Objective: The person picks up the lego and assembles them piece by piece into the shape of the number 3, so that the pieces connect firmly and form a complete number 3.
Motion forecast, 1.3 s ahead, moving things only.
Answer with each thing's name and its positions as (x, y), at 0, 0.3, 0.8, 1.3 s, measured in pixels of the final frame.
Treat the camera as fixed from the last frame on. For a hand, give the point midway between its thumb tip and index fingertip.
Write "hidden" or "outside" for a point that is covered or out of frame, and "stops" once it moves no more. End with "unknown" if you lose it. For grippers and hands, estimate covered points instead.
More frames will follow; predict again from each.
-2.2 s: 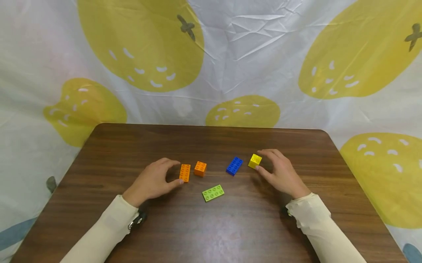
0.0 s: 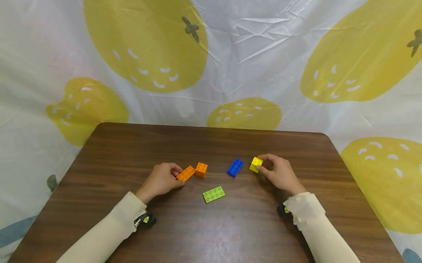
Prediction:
flat orange 2x4 lego piece: (186, 174) (184, 177) (184, 181) (187, 185)
yellow square lego brick: (256, 164) (256, 166) (253, 168) (248, 171)
left hand: (188, 175) (184, 178) (184, 182) (186, 185)
right hand: (257, 161) (258, 163) (254, 164) (250, 168)

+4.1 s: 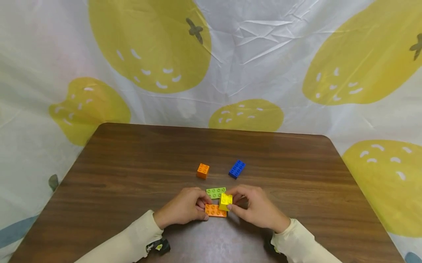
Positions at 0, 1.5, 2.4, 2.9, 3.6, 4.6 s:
right hand: (228, 197) (224, 202) (224, 204) (225, 205) (224, 202) (240, 166)

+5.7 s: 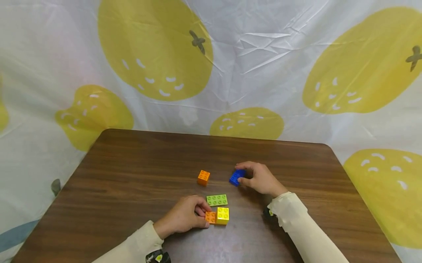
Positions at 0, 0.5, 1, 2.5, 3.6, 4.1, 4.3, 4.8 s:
blue 2x4 lego piece: (237, 178) (236, 178) (234, 177) (235, 178) (232, 182) (230, 185) (229, 186) (225, 191)
right hand: (238, 171) (240, 172) (240, 174) (240, 175) (238, 180) (236, 184) (235, 185) (232, 190)

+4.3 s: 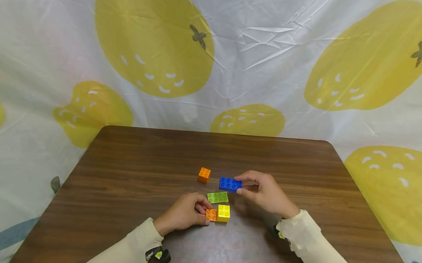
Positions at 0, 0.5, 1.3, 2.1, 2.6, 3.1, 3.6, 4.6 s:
blue 2x4 lego piece: (230, 184) (226, 189) (221, 201) (221, 207) stops
right hand: (236, 183) (233, 188) (228, 199) (227, 204) (227, 206) stops

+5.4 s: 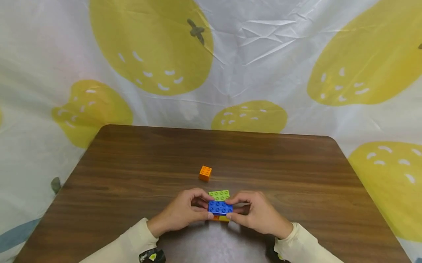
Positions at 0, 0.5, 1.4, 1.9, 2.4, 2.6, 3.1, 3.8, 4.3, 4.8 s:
right hand: (228, 207) (227, 206) (226, 189) (224, 182) (222, 177) (221, 175) (217, 172) (213, 170) stops

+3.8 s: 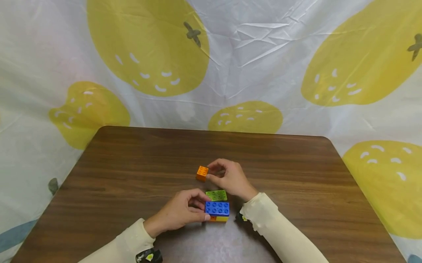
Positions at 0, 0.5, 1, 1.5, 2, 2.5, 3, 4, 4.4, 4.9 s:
orange square lego brick: (202, 173) (202, 173) (202, 173) (208, 174) (211, 177) (214, 179) (217, 180) (222, 183) (224, 186) (225, 194)
right hand: (210, 170) (208, 170) (208, 170) (213, 171) (216, 172) (219, 174) (221, 175) (225, 179) (228, 182) (229, 189)

